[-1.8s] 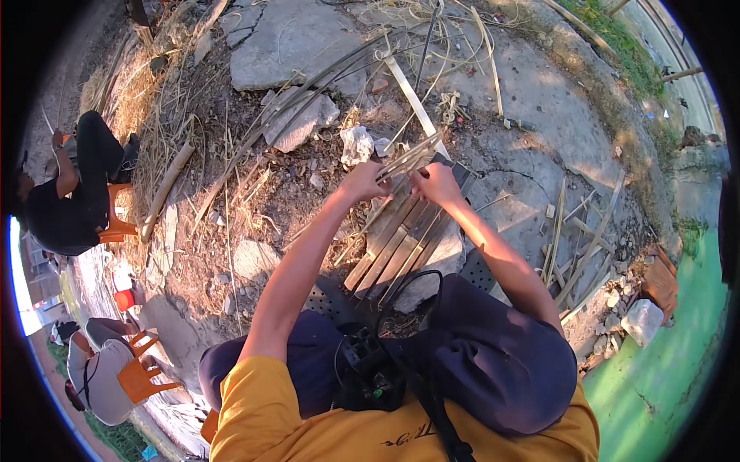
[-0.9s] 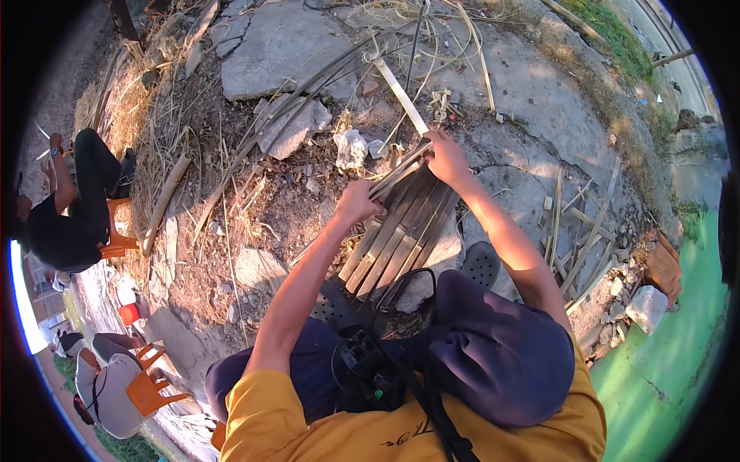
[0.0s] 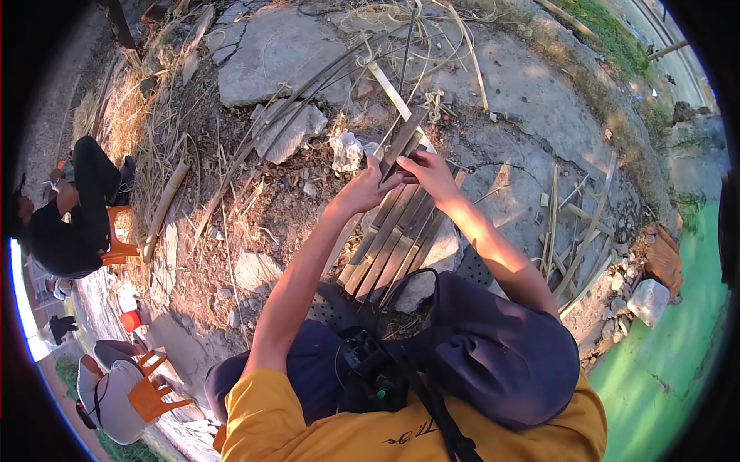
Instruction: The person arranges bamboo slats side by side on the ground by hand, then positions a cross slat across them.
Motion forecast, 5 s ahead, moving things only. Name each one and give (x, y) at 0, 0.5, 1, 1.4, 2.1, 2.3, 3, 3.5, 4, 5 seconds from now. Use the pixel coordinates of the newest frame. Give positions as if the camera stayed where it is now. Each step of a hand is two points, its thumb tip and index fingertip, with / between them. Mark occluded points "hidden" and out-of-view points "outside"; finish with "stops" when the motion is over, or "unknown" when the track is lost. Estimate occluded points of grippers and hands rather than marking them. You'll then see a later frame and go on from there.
short dark bamboo slat: (372, 182) (370, 180) (362, 204) (364, 205) (365, 215) stops
short dark bamboo slat: (384, 185) (454, 218) (445, 240) (442, 241) (439, 242) stops
left hand: (395, 188)/(377, 161) (382, 183)/(371, 173) (374, 191)/(366, 174) (373, 194)/(369, 183) (377, 200)/(374, 185) (376, 198)/(373, 184) (384, 183)/(376, 167) (433, 148)/(430, 137) (428, 148)/(423, 145) (443, 157)/(438, 152)
right hand: (401, 155)/(397, 160) (478, 176)/(475, 174) (469, 198)/(474, 190) (462, 199)/(465, 190) (462, 198)/(465, 189) (462, 198)/(465, 190) (474, 161)/(473, 149) (457, 157)/(452, 152) stops

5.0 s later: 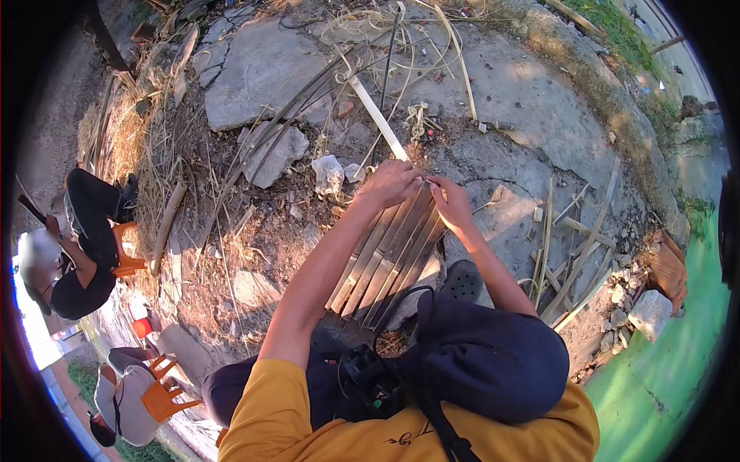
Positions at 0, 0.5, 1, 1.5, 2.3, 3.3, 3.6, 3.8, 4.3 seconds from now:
long dark bamboo strip: (546, 245) (546, 245) (546, 245) (546, 245) (546, 245) (546, 272) (546, 275) (546, 267) (546, 267)
left hand: (421, 180)/(418, 173) (379, 172)/(384, 154) (264, 171)/(264, 161) (269, 182)/(271, 174) (327, 220)/(324, 211) (406, 246)/(403, 210) stops
right hand: (433, 182)/(431, 175) (445, 176)/(443, 168) (509, 231)/(509, 223) (511, 326)/(512, 319) (547, 313)/(552, 304) (547, 282)/(549, 279) (552, 286)/(554, 284) (560, 296)/(573, 295) (554, 298)/(567, 292)

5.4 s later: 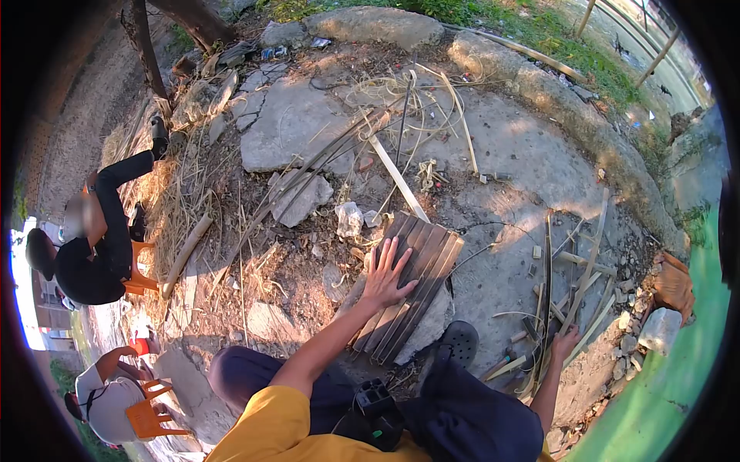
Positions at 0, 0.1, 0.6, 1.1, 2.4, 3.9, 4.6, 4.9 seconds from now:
bamboo slat with pale underside: (398, 178) (398, 178) (398, 178) (398, 178) (399, 178) (462, 285) (436, 308) (433, 308)
right hand: (558, 331)/(572, 322) (557, 331)/(572, 321) (558, 333)/(572, 322) (559, 333)/(572, 322) (416, 204)/(421, 202) (446, 328)/(447, 320) (437, 322)/(444, 316) (456, 275)/(478, 254)

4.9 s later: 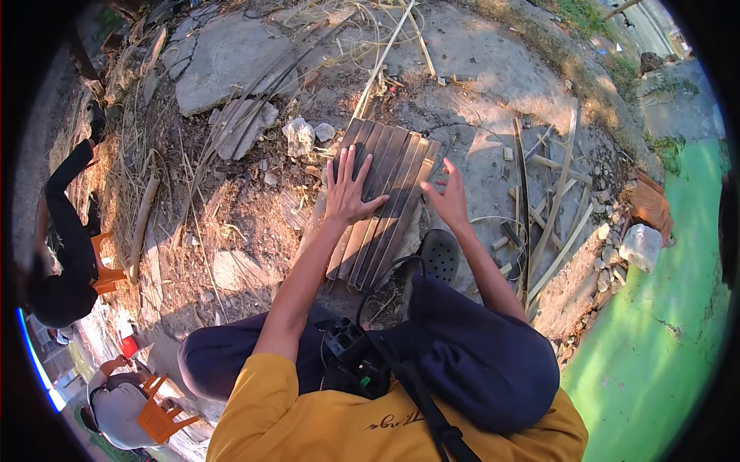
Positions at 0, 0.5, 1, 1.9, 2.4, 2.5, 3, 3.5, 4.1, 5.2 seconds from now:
long dark bamboo strip: (525, 210) (525, 210) (525, 210) (519, 232) (550, 232) (552, 219) (469, 194) (460, 202) (460, 197) (465, 185)
left hand: (386, 195)/(370, 149) (387, 194)/(371, 150) (385, 193)/(374, 149) (392, 183)/(387, 142) (352, 150)/(340, 118) (351, 149)/(341, 118) (340, 139)/(333, 108) (335, 136)/(323, 124) (353, 126)/(351, 129) (358, 130)/(355, 127)
right hand: (426, 179)/(447, 154) (429, 150)/(435, 135) (425, 156)/(434, 138) (528, 262)/(531, 255) (561, 259)/(561, 255) (563, 255)/(562, 251) (498, 229)/(506, 218) (492, 229)/(495, 218) (492, 218)/(495, 210) (495, 201)/(498, 191)

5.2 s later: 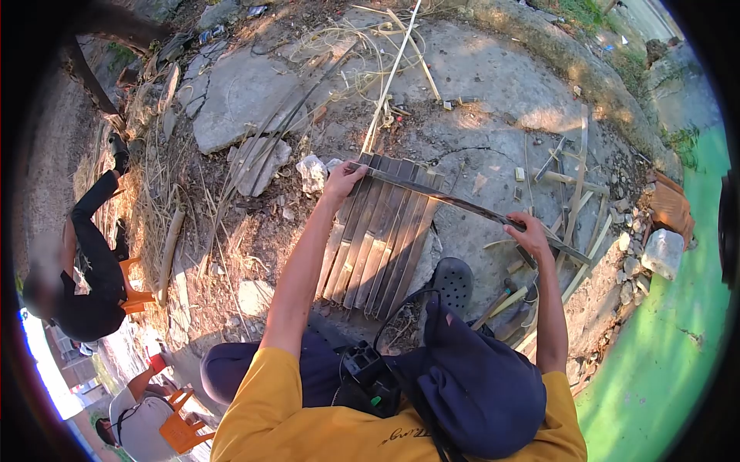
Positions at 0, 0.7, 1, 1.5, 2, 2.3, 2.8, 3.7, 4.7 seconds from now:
left hand: (367, 164)/(364, 161) (366, 162)/(366, 163) (366, 161)/(365, 163) (366, 161)/(365, 163) (367, 162)/(362, 161) (365, 164)/(362, 161) (365, 164)/(362, 160) (393, 221)/(353, 189) (354, 220)/(325, 211)
right hand: (506, 225)/(510, 214) (416, 166)/(422, 148) (403, 171)/(414, 154) (403, 176)/(414, 154) (403, 166)/(413, 152) (412, 160)/(416, 151) (425, 164)/(426, 154) (404, 171)/(406, 143) (377, 257)/(363, 230)

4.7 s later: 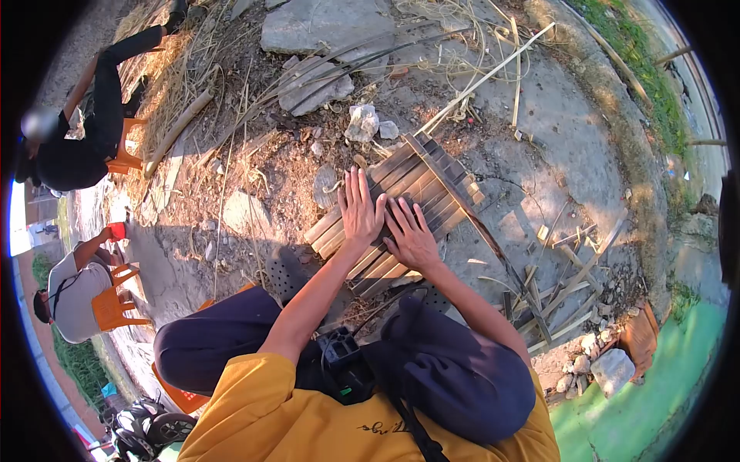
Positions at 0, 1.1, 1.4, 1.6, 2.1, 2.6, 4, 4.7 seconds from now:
left hand: (382, 191)/(359, 167) (385, 191)/(362, 167) (385, 191)/(363, 166) (386, 184)/(366, 158) (399, 122)/(370, 109) (413, 141)/(387, 129) (373, 111)/(368, 88) (313, 159)/(296, 124)
right hand: (386, 237)/(386, 206) (386, 238)/(390, 204) (386, 236)/(390, 204) (397, 235)/(399, 206) (468, 230)/(480, 207) (448, 218)/(451, 190) (491, 191)/(506, 169) (468, 172)/(477, 148)

